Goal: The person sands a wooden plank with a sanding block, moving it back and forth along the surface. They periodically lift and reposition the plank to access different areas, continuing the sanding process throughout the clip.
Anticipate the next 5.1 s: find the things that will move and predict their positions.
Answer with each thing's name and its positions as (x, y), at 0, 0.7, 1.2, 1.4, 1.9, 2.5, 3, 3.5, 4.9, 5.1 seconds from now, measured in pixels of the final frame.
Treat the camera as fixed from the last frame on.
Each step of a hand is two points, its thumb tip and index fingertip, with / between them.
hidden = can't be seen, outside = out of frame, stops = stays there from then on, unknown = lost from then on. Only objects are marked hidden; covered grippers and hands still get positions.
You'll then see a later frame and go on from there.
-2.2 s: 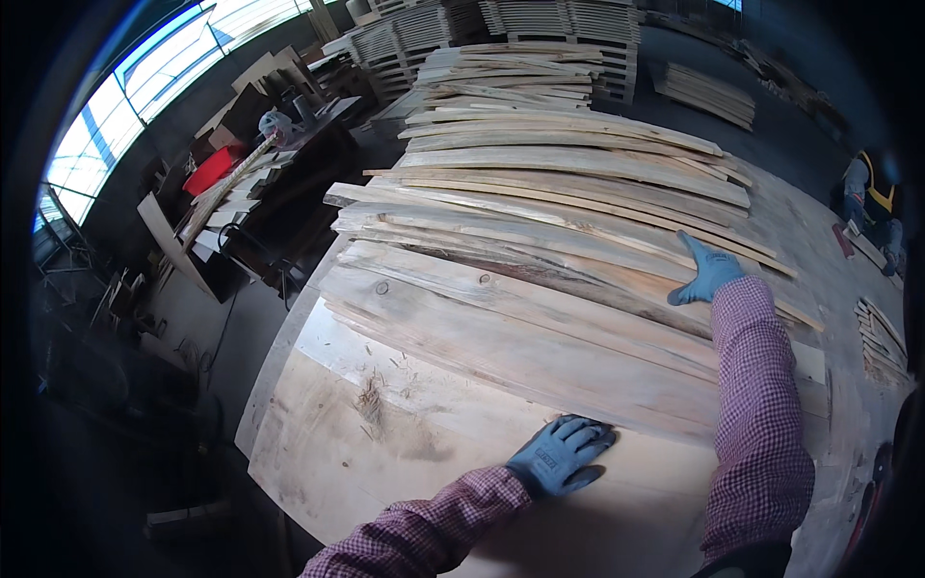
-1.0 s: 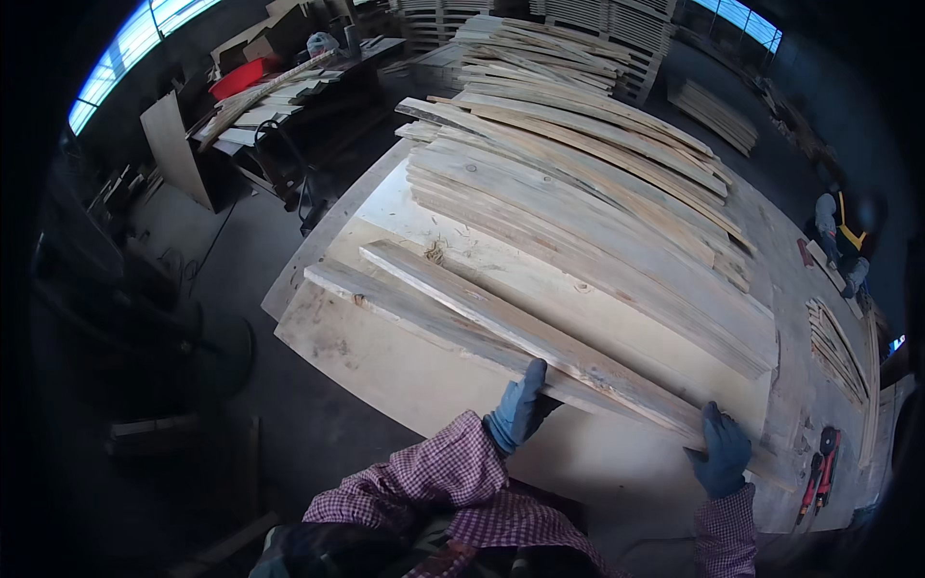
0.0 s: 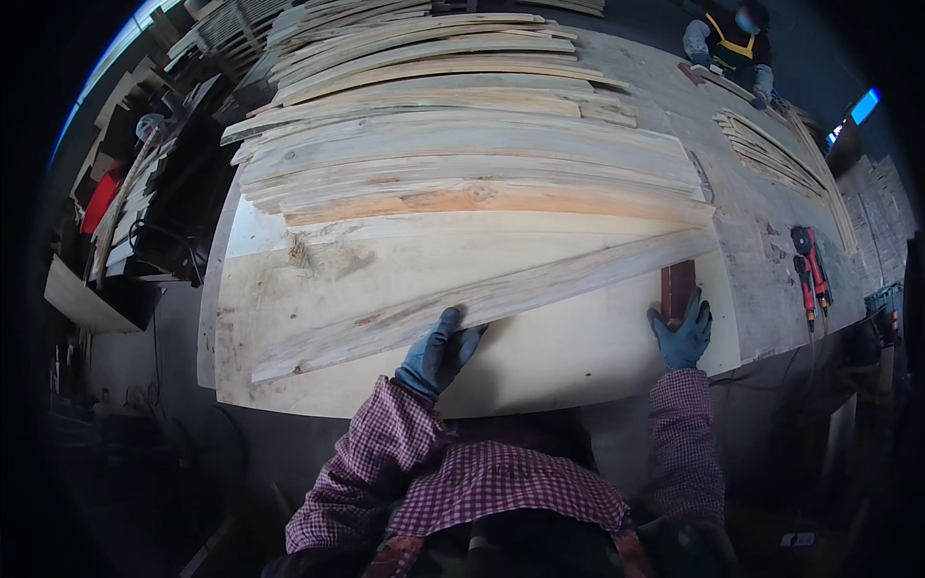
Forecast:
grey-streaked wooden plank: (499, 296) (546, 330) (517, 338) (492, 339) (536, 329) (549, 320) (517, 330) (527, 328) (490, 329) (478, 328)
maroon sanding block: (678, 290) (727, 319) (534, 306) (526, 311) (626, 287) (722, 298) (558, 309) (578, 306) (658, 287) (549, 302)
left hand: (452, 312)/(469, 310) (462, 344)/(481, 365) (442, 356)/(419, 296) (436, 359)/(415, 300) (437, 357)/(418, 303) (433, 357)/(415, 301) (435, 356)/(415, 296) (446, 361)/(421, 294) (360, 359)/(337, 306) (364, 360)/(332, 300)
right hand: (651, 315)/(699, 288) (715, 330)/(736, 321) (524, 334)/(545, 295) (527, 335)/(538, 294) (612, 308)/(639, 280) (705, 304)/(728, 295) (562, 335)/(572, 294) (568, 332)/(587, 294) (657, 315)/(661, 266) (553, 331)/(544, 277)

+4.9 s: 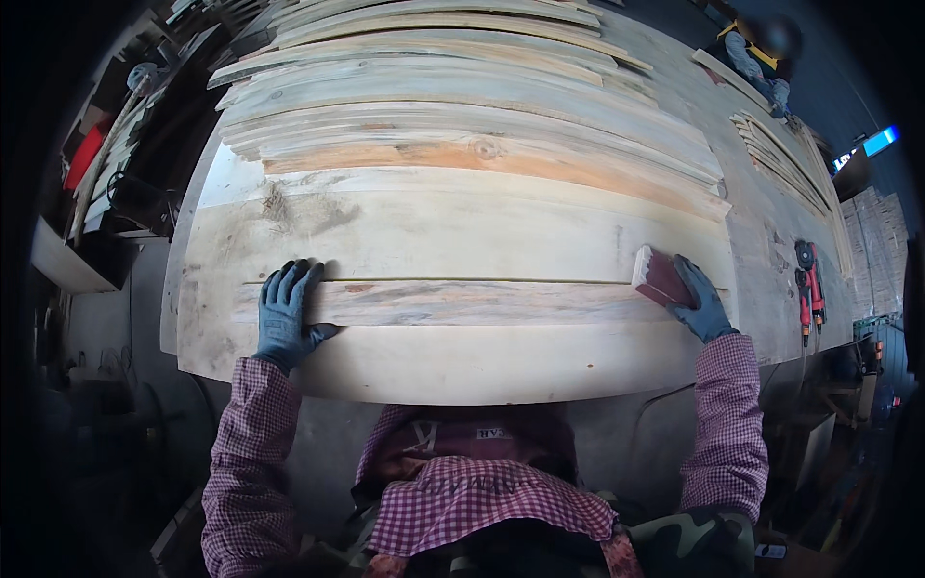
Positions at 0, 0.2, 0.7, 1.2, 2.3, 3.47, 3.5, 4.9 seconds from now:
grey-streaked wooden plank: (484, 303) (471, 302) (492, 299) (468, 296) (474, 300) (519, 306) (520, 306) (434, 306)
maroon sanding block: (665, 279) (549, 280) (395, 284) (570, 309) (290, 303) (420, 288) (458, 293) (226, 302)
left hand: (335, 327)/(313, 264) (340, 328)/(307, 257) (389, 333)/(372, 247) (598, 342)/(610, 290) (326, 302)/(301, 261) (431, 298)/(418, 250) (479, 303)/(474, 255) (251, 281)/(222, 260)
right hand: (663, 308)/(673, 256) (554, 312)/(550, 252) (567, 247)/(589, 207) (630, 254)/(647, 231) (647, 261)/(660, 237) (620, 261)/(635, 234) (621, 261)/(635, 234) (598, 256)/(608, 227)

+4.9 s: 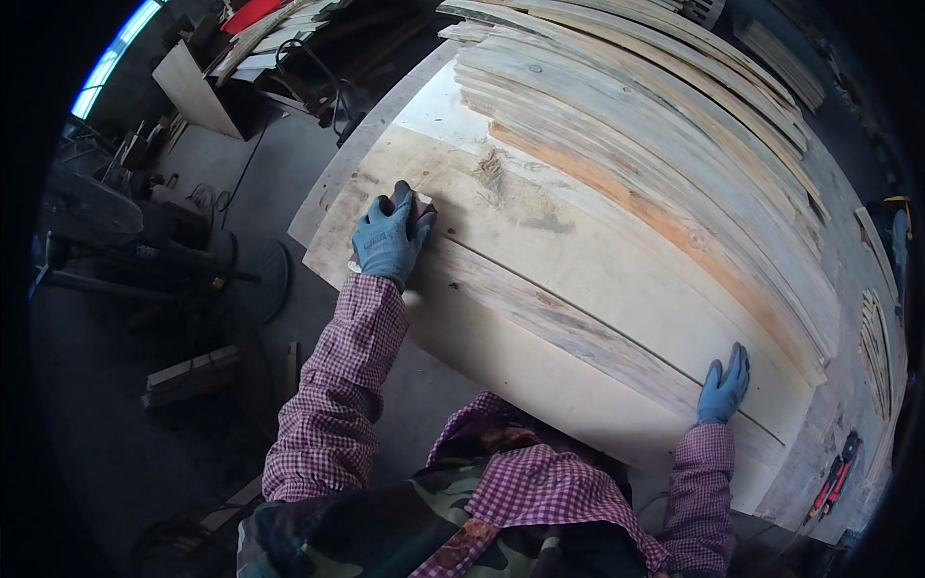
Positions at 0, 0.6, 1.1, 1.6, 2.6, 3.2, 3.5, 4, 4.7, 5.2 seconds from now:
grey-streaked wooden plank: (578, 332) (583, 336) (587, 340) (592, 338) (598, 340) (591, 336) (596, 339) (586, 331) (583, 331) (594, 336)
maroon sanding block: (396, 230) (420, 270) (437, 293) (468, 314) (535, 304) (486, 280) (516, 307) (578, 332) (450, 235) (523, 294)
left hand: (433, 225)/(411, 189) (456, 261)/(424, 228) (475, 284)/(443, 244) (500, 305)/(471, 262) (558, 341)/(589, 290) (504, 319)/(523, 256) (519, 347)/(550, 274) (589, 375)/(614, 312) (459, 262)/(444, 206) (539, 322)/(525, 249)

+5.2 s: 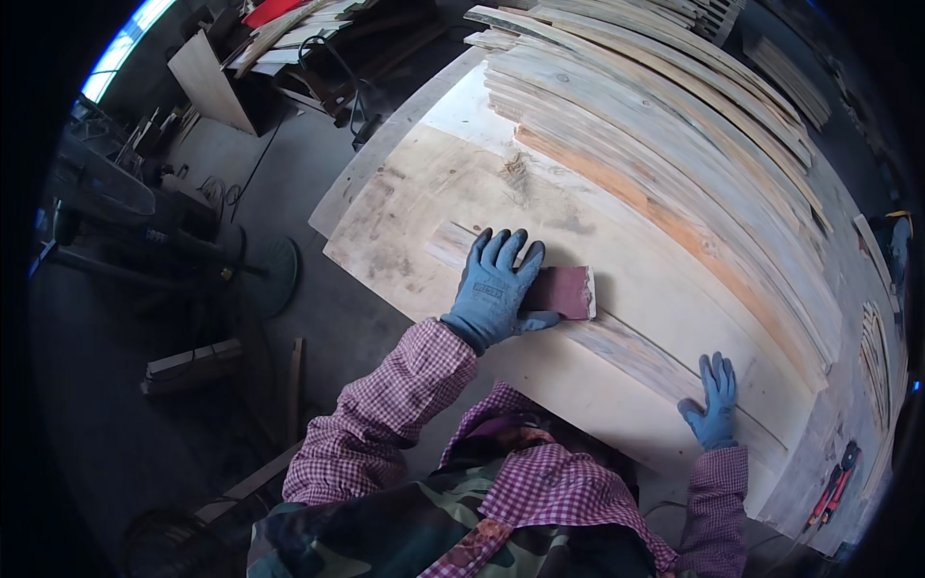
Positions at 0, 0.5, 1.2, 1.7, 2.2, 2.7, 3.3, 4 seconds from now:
maroon sanding block: (542, 292) (423, 228) (443, 274) (418, 259) (389, 250) (405, 254) (431, 242) (445, 250)
left hand: (557, 320)/(545, 248) (461, 227)/(447, 191) (475, 274)/(456, 229) (450, 256)/(428, 212) (427, 243)/(411, 204) (426, 240)/(398, 212) (448, 233)/(459, 211) (480, 290)/(474, 222)

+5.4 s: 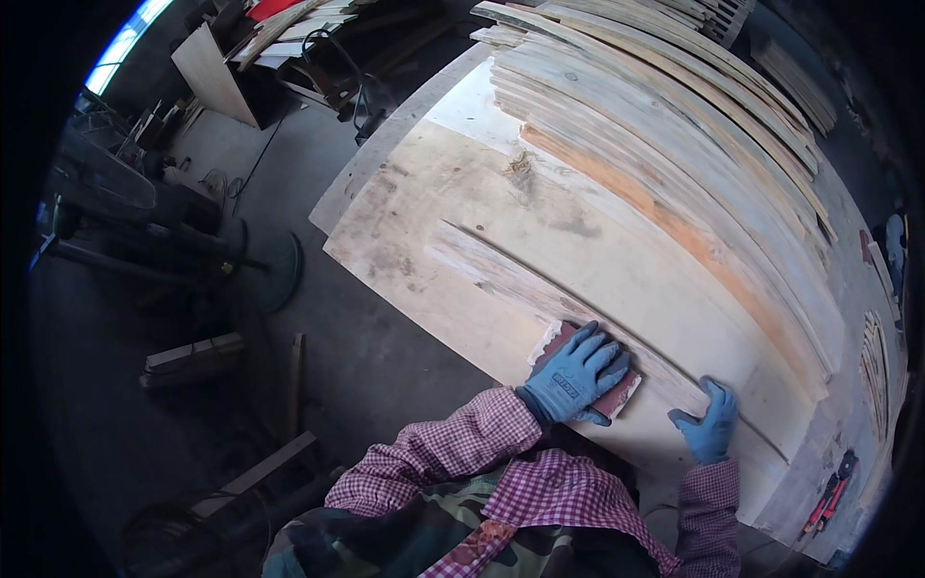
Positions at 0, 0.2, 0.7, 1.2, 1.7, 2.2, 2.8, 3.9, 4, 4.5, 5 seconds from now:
maroon sanding block: (585, 370) (587, 373) (431, 209) (593, 331) (587, 334) (417, 200) (449, 223) (542, 297) (565, 327) (504, 268) (414, 214)
left hand: (598, 404)/(622, 348) (616, 420)/(631, 348) (487, 232)/(456, 176) (620, 372)/(631, 298) (619, 378)/(628, 307) (470, 213)/(435, 166) (510, 249)/(481, 186) (591, 316)/(567, 249) (606, 353)/(599, 283) (565, 276)/(523, 219) (475, 207)/(424, 179)
right hand: (674, 414)/(706, 382) (671, 415)/(697, 397) stops

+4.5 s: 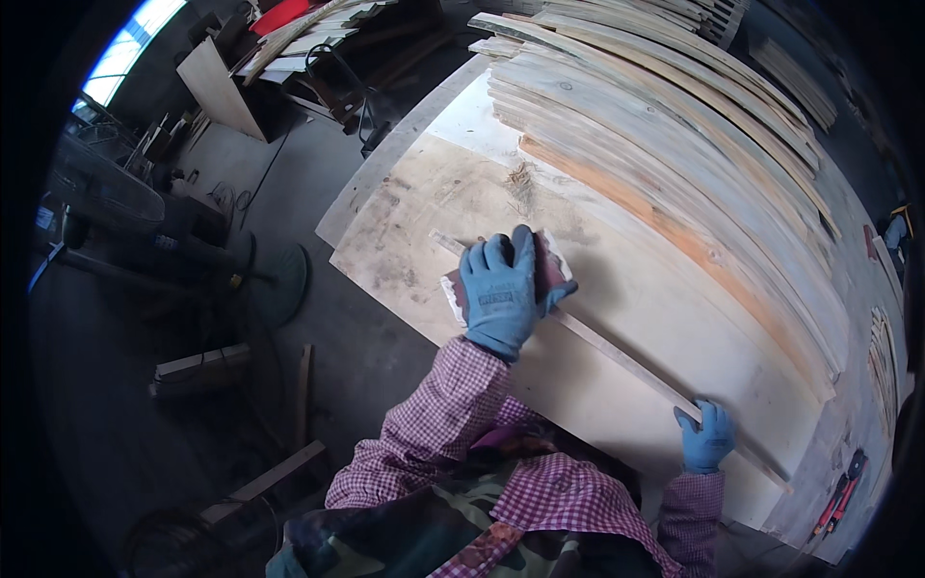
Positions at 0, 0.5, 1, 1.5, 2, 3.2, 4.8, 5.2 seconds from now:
grey-streaked wooden plank: (604, 347) (599, 345) (604, 346) (605, 347) (617, 361) (621, 339) stops
maroon sanding block: (506, 277) (417, 226) (437, 237) (635, 387) (502, 267) (580, 301) (483, 236) (636, 344)
left hand: (566, 285)/(523, 229) (477, 218)/(426, 191) (503, 241)/(455, 197) (659, 422)/(678, 364) (554, 299)/(535, 231) (607, 335)/(613, 264) (529, 251)/(498, 194) (665, 375)/(673, 307)
right hand: (681, 411)/(697, 405) (681, 410)/(697, 404) (682, 412)/(699, 406) (684, 412)/(697, 401) (701, 431)/(716, 423) (686, 392)/(702, 380) stops

